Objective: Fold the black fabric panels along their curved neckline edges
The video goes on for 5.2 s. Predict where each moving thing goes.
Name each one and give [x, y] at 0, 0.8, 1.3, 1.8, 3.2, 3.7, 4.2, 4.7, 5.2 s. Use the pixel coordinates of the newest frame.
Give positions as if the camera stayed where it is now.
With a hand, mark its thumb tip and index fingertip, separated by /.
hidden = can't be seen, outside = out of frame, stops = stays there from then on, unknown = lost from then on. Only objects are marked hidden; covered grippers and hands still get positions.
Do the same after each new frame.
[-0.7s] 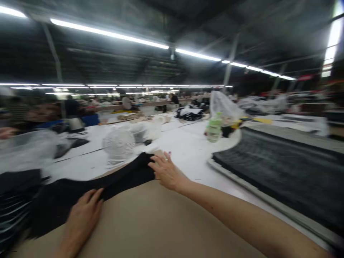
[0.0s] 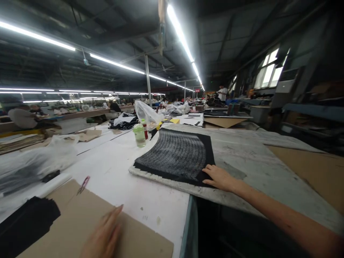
black curved fabric panel: [207, 159] [212, 158] [213, 162] [216, 170] hidden hidden hidden hidden hidden
left hand: [114, 223]/[121, 208] [197, 191]/[198, 179] [201, 191]/[200, 181] [183, 197]/[184, 195] unknown
right hand: [205, 180]/[203, 173] [210, 158]/[209, 156] unknown

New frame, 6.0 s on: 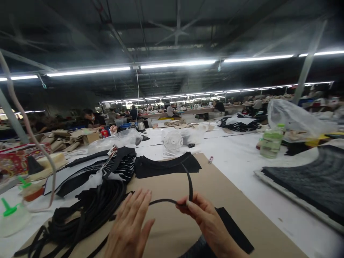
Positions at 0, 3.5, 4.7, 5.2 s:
narrow black fabric strip: [171, 201] hidden hidden outside
left hand: [149, 219]/[152, 197] outside unknown

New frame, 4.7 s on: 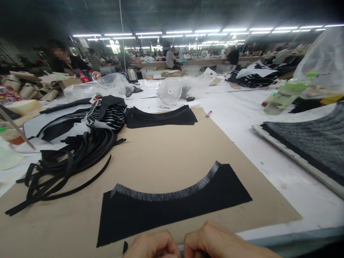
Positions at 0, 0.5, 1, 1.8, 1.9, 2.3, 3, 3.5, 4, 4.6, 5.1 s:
narrow black fabric strip: hidden [186, 237] [180, 212] [177, 199] [177, 199] [177, 197] [178, 197] [178, 196] [177, 196] [184, 194] [190, 194]

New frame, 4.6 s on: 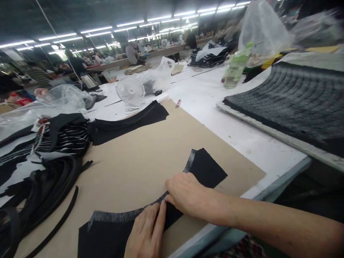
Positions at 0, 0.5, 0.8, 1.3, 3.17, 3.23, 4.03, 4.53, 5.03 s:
narrow black fabric strip: [163, 199] [169, 196] [171, 194] [172, 193] [185, 178] [185, 178] [185, 179] [161, 203] [145, 214]
left hand: [151, 226]/[163, 205] [160, 219]/[167, 200] [159, 215]/[169, 199] [157, 214]/[171, 199] unknown
right hand: [169, 196]/[173, 196] [182, 183]/[188, 182] [189, 175]/[192, 178] [189, 174]/[191, 176] [196, 156]/[200, 158] [196, 156]/[200, 158] [198, 156]/[198, 154] [192, 154]/[195, 157] [173, 211]/[151, 215]

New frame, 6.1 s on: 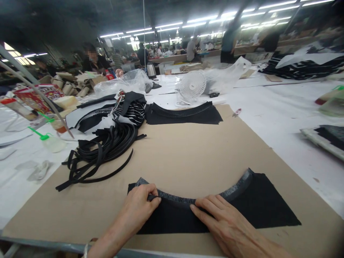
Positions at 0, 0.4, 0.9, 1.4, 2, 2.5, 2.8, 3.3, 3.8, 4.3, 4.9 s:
black curved fabric panel: [191, 219] [191, 219] [191, 219] [191, 219] [191, 219] [191, 219] [191, 219] [191, 219] [191, 219] [191, 219] [201, 212]
narrow black fabric strip: [188, 205] [188, 205] [205, 204] [205, 204] [202, 204] [203, 204] [203, 203] [203, 204] [203, 202] [204, 203] [191, 204]
left hand: [156, 198]/[155, 203] [155, 197]/[154, 202] [156, 198]/[155, 201] [146, 190]/[145, 193] [142, 187]/[141, 190] [142, 186]/[140, 189] [140, 184]/[140, 189] [138, 185]/[140, 189] [135, 194]/[146, 188] [138, 185]/[147, 174] [140, 190]/[148, 183]
right hand: [207, 218]/[190, 213] [214, 221]/[191, 211] [182, 218]/[166, 208] [183, 217]/[165, 204] [179, 214]/[165, 202] [176, 214]/[165, 201] [174, 214]/[164, 201] [175, 214]/[164, 202] [174, 213]/[166, 203] [170, 207]/[164, 206] [152, 194]/[149, 185]

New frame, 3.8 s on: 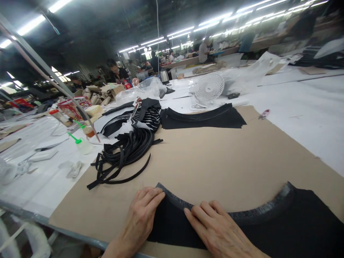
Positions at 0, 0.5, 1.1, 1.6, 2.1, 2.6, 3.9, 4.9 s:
black curved fabric panel: [236, 229] [236, 229] [228, 231] [228, 232] [222, 231] [219, 230] [217, 229] [217, 229]
narrow black fabric strip: [232, 219] [233, 221] [217, 220] [215, 220] [211, 218] [210, 218] [206, 217] [207, 217]
left hand: [156, 200]/[166, 195] [158, 191]/[166, 180] [160, 196]/[168, 190] [162, 193]/[167, 197] [159, 191]/[168, 198] [155, 191]/[165, 197] [156, 189]/[162, 192] [149, 186]/[161, 190]
right hand: [198, 227]/[188, 214] [193, 219]/[185, 217] [172, 203]/[169, 193] [174, 200]/[170, 198] [176, 206]/[170, 205] [178, 211]/[171, 209] [167, 199]/[163, 195] [171, 198]/[160, 197]

